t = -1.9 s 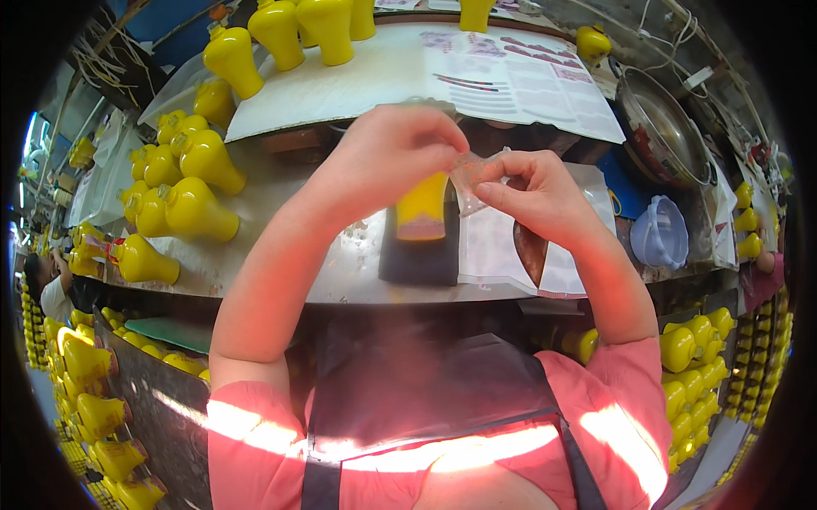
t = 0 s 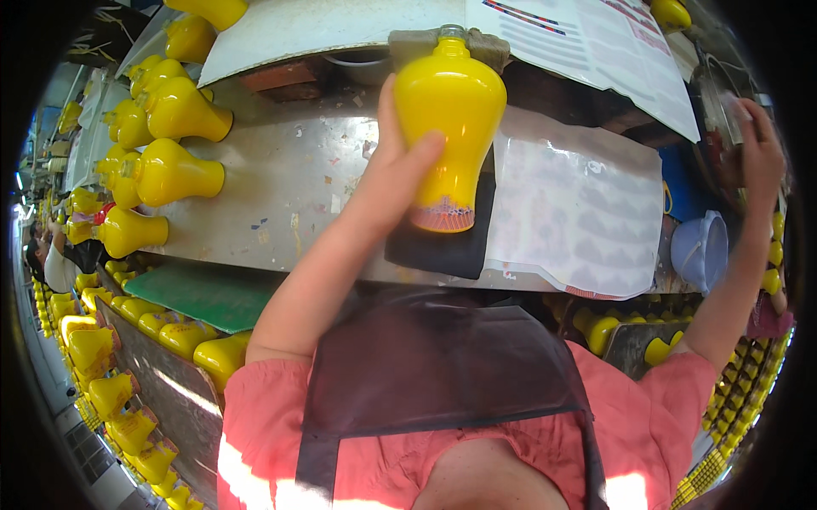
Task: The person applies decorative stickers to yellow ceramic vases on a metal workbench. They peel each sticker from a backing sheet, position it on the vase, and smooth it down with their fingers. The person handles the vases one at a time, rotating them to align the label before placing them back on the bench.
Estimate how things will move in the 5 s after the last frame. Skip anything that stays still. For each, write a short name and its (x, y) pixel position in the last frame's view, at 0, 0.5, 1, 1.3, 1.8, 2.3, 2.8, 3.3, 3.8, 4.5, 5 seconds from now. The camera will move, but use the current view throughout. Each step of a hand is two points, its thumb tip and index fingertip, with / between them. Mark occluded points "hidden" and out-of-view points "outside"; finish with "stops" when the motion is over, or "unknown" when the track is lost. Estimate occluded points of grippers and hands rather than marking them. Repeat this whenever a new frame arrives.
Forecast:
clear sticker with calligraphy: (730, 119) (463, 163) (459, 130) (470, 135) (457, 129) stops
flat brown scraper: (733, 168) (524, 208) (525, 134) (511, 170) (518, 186) (517, 221) (505, 239) (511, 226) (504, 216) (509, 240) (502, 239)
left hand: (438, 127)/(405, 76) (442, 132)/(407, 80) (461, 159)/(398, 86) (469, 173)/(399, 86) (450, 150)/(391, 62) (437, 146)/(390, 65) (437, 162)/(393, 86) (426, 146)/(393, 68) (464, 155)/(446, 75) (428, 157)/(390, 88) (435, 162)/(395, 93)
right hand: (746, 113)/(745, 104) (479, 129)/(482, 122) (492, 45)/(499, 43) (462, 86)/(485, 68) (508, 100)/(493, 65) (485, 145)/(508, 78) (474, 169)/(508, 101) (491, 143)/(520, 80) (477, 137)/(496, 71) (478, 164)/(509, 101) (472, 167)/(510, 100)

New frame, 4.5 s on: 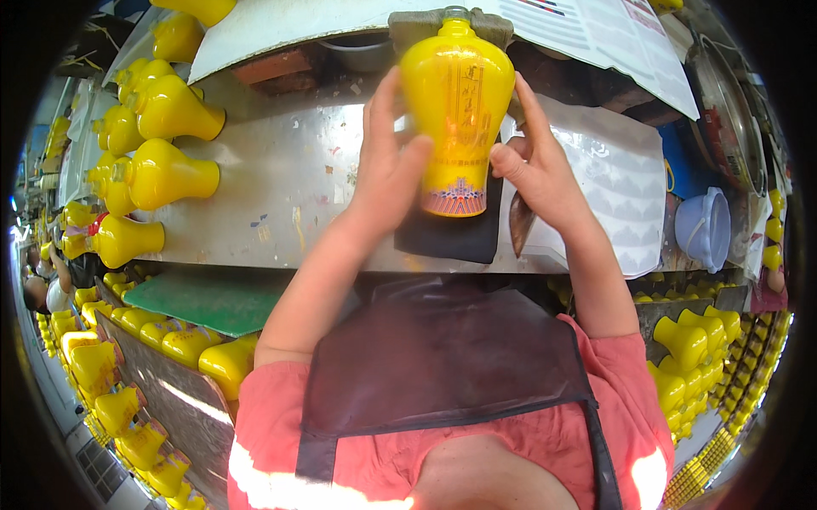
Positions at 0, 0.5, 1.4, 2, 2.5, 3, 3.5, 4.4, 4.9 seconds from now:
flat brown scraper: (520, 222) (512, 221) (512, 221) (510, 175) (480, 80) (523, 136) (474, 147) (505, 155) (504, 158)
left hand: (434, 139)/(390, 72) (441, 145)/(396, 77) (448, 147)/(394, 80) (471, 154)/(397, 83) (471, 150)/(399, 81) (407, 133)/(396, 84) (441, 154)/(389, 81) (444, 58)/(438, 45) (447, 58)/(444, 45)
right hand: (485, 145)/(510, 82) (479, 148)/(512, 80) (484, 147)/(510, 80) (479, 82)/(496, 57) (505, 95)/(495, 76) (510, 149)/(533, 113) (489, 143)/(507, 110) (486, 84)/(479, 46) (483, 101)/(477, 44)

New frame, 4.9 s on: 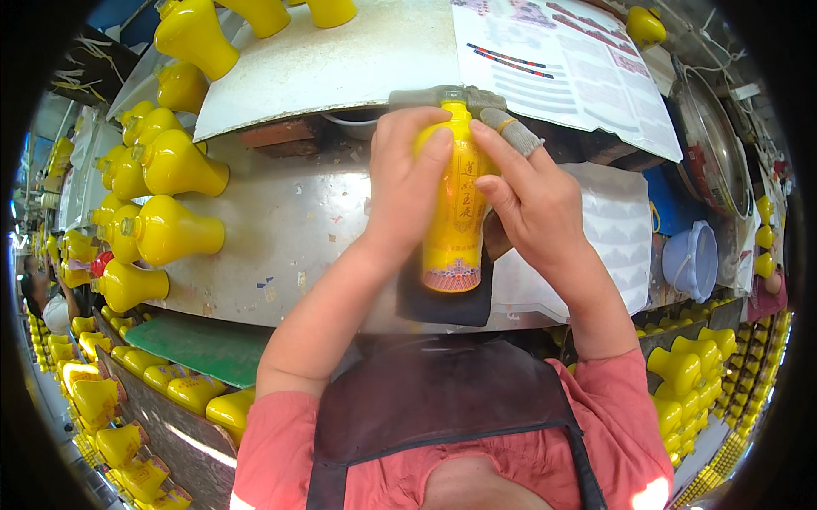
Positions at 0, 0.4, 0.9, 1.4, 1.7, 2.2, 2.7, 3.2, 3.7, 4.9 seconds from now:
flat brown scraper: (495, 236) (493, 243) (500, 240) (488, 245) (494, 246) (495, 243) (529, 135) (498, 99) (409, 292) (500, 194)
left hand: (444, 138)/(441, 121) (453, 142)/(442, 122) (446, 132)/(444, 119) (443, 154)/(434, 120) (450, 168)/(425, 118) (432, 131)/(435, 117) (442, 161)/(432, 121) (470, 139)/(455, 114) (447, 120)/(450, 107) (426, 139)/(426, 111)
right hand: (477, 179)/(472, 126) (469, 185)/(465, 128) (476, 158)/(473, 117) (470, 176)/(458, 143) (473, 180)/(467, 136) (476, 184)/(473, 131) (530, 111)/(516, 96) (511, 109)/(508, 87) (429, 292)/(426, 287) (493, 200)/(506, 172)

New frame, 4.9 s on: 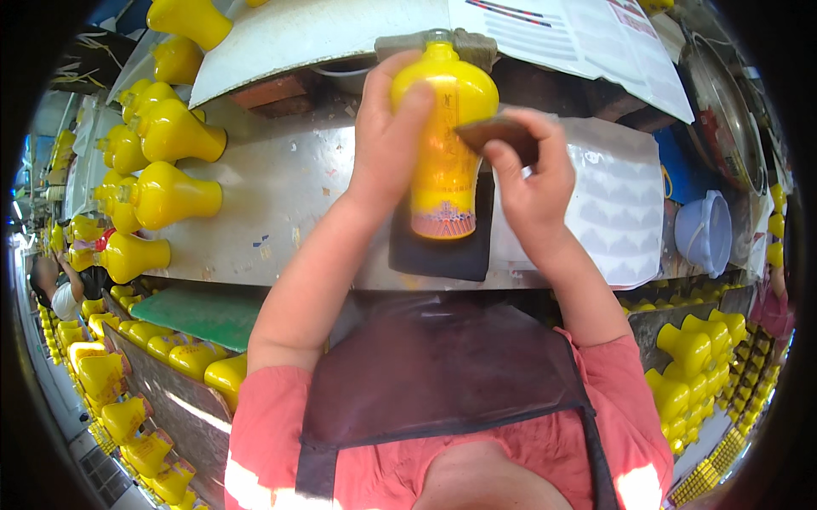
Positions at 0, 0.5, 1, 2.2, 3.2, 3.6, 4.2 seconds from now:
clear sticker with calligraphy: (444, 134) (460, 137) (458, 133) (455, 135) (444, 139) (446, 140) (449, 129)
flat brown scraper: (495, 138) (475, 73) (485, 78) (471, 84) (469, 225) (493, 136) (475, 42)
left hand: (415, 83)/(416, 59) (447, 97)/(423, 61) (420, 61)/(431, 57) (430, 53)/(436, 44) (421, 63)/(432, 58) (439, 131)/(391, 70) (471, 175)/(392, 77)
right hand: (489, 144)/(501, 115) (485, 63)/(490, 36) (484, 65)/(495, 38) (490, 103)/(471, 82) (487, 215)/(488, 209) (492, 138)/(510, 110) (473, 41)/(463, 13)

